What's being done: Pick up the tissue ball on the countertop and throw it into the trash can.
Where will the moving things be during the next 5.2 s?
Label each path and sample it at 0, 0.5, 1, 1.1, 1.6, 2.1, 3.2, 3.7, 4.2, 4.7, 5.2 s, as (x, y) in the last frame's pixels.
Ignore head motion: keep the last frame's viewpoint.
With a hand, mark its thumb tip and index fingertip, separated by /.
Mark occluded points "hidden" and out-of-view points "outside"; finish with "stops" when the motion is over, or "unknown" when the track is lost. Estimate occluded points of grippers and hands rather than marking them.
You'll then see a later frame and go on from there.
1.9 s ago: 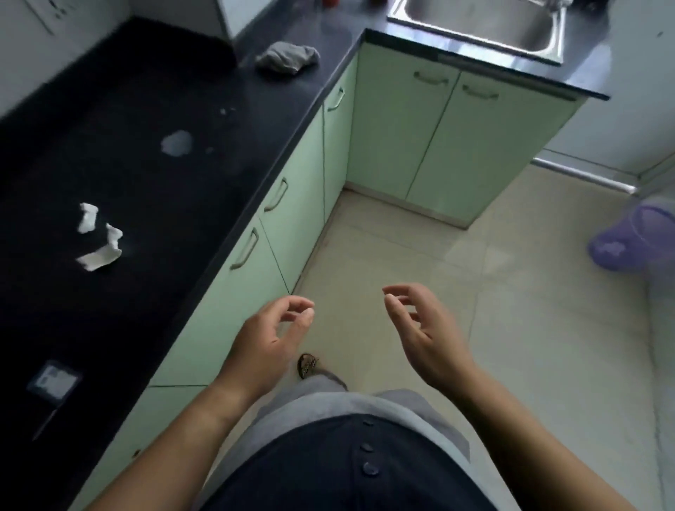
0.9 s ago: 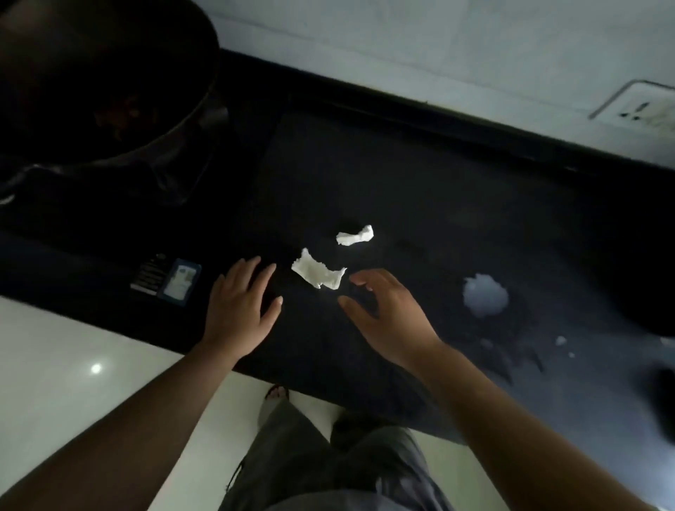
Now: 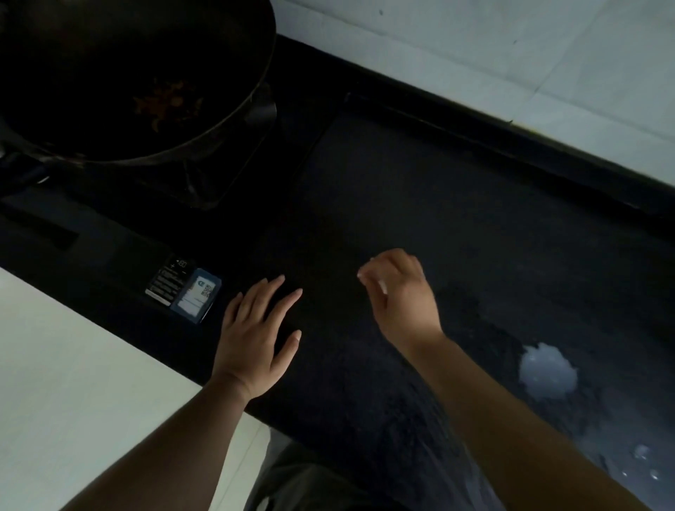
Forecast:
crumpled white tissue pieces: (380, 282) (376, 282) (358, 323) (357, 350) outside outside hidden hidden hidden outside outside
left hand: (296, 330)/(296, 292) (297, 329)/(297, 291) (298, 329)/(296, 291) (296, 330)/(295, 293) (279, 477)/(304, 435) outside unknown
right hand: (367, 274)/(363, 274) (372, 284)/(374, 277) (350, 318)/(353, 314) (347, 345)/(352, 341) outside outside unknown

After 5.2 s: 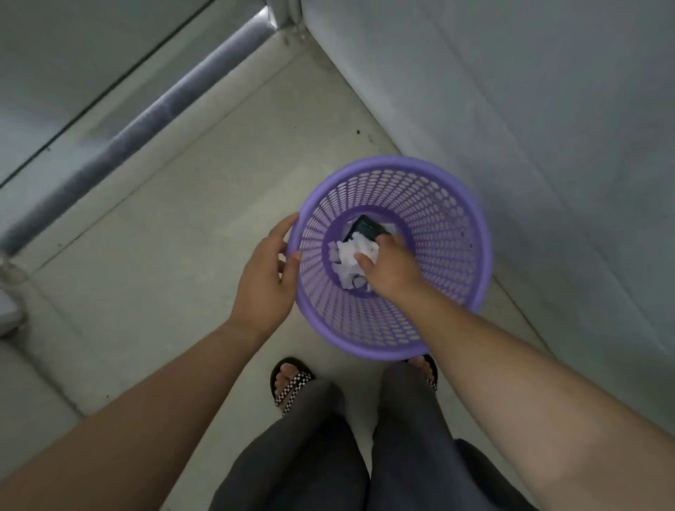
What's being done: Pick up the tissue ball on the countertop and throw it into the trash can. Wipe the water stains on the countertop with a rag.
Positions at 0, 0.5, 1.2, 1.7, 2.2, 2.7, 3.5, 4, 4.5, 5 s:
crumpled white tissue pieces: (364, 251) (362, 265) (362, 265) hidden hidden hidden hidden hidden hidden hidden
left hand: (303, 246)/(296, 211) (239, 323)/(221, 264) unknown
right hand: (357, 252)/(380, 239) (426, 337)/(436, 320) unknown

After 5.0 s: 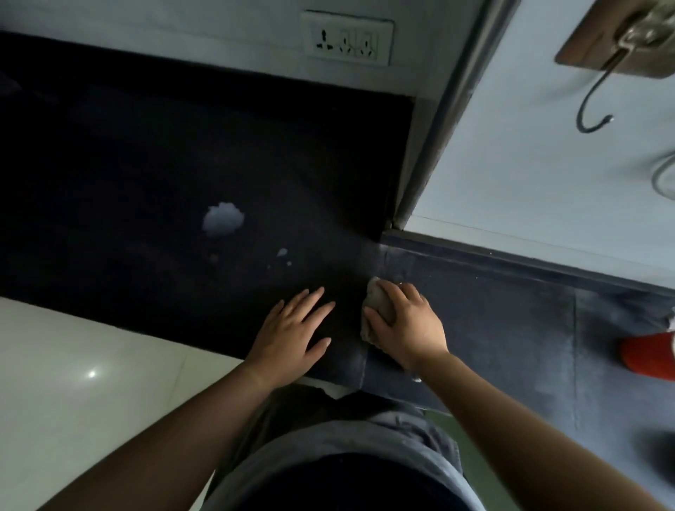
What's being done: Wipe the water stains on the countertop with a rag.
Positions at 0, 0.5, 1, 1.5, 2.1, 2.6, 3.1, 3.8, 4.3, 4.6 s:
gray cloth rag: (381, 311) (306, 254) (294, 254) (275, 256) (269, 246) (264, 252) (262, 247) (260, 211) (244, 246) (236, 207)
left hand: (329, 336)/(332, 299) (196, 288)/(200, 260) (166, 260)/(172, 233) stops
right hand: (367, 307)/(378, 277) (287, 248)/(307, 228) (271, 245)/(293, 228) (250, 249)/(270, 235) (245, 237)/(266, 224) (239, 247)/(257, 228) (237, 243)/(253, 224) (238, 203)/(256, 185) (218, 242)/(233, 222) (214, 201)/(228, 181)

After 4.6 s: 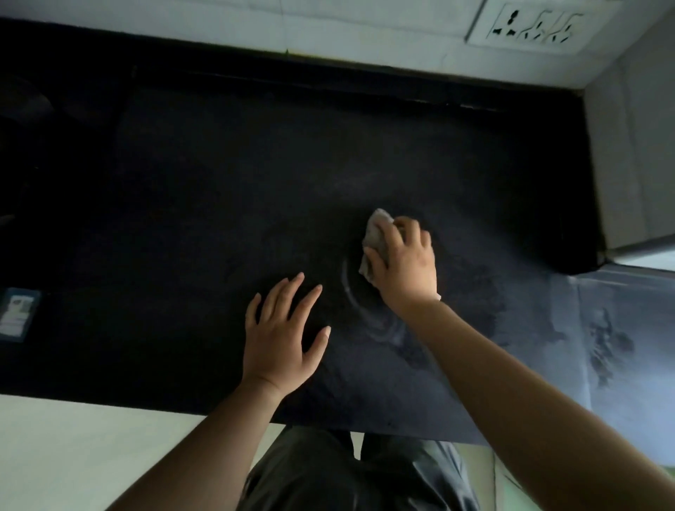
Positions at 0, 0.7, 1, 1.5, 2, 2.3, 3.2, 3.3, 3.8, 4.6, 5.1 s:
gray cloth rag: (379, 245) (412, 287) (365, 309) (304, 282) (276, 255) (340, 233) (258, 258) (262, 303) (245, 315) (302, 306) (240, 280)
left hand: (325, 327)/(316, 288) (307, 328)/(298, 288) (238, 298)/(238, 265) (215, 279)/(223, 247) (216, 278)/(224, 247) (217, 278)/(225, 247) (217, 278)/(224, 246) (217, 278)/(223, 246) (195, 345)/(203, 305) (210, 344)/(204, 302) (206, 347)/(205, 305)
right hand: (369, 246)/(380, 217) (406, 290)/(414, 258) (354, 306)/(373, 283) (294, 280)/(312, 257) (266, 253)/(283, 231) (335, 228)/(358, 214) (247, 260)/(260, 234) (249, 308)/(262, 279) (228, 314)/(249, 286) (292, 305)/(305, 277) (229, 282)/(240, 254)

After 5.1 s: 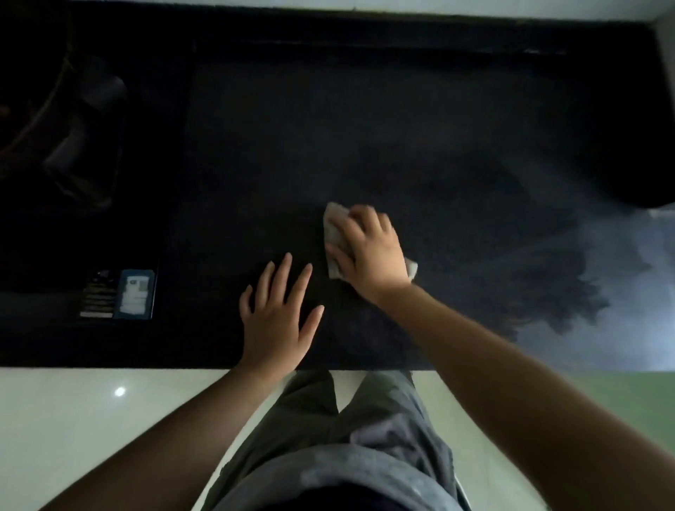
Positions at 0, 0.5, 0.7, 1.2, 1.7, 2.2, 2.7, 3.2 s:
gray cloth rag: (342, 241) (390, 254) (373, 303) (596, 469) outside outside outside outside
left hand: (320, 306)/(306, 269) (308, 313)/(304, 272) (305, 315)/(303, 276) (468, 423)/(457, 379) outside outside outside outside
right hand: (333, 244)/(338, 216) (382, 250)/(401, 230) (363, 305)/(376, 277) (606, 456)/(622, 428) outside outside outside outside

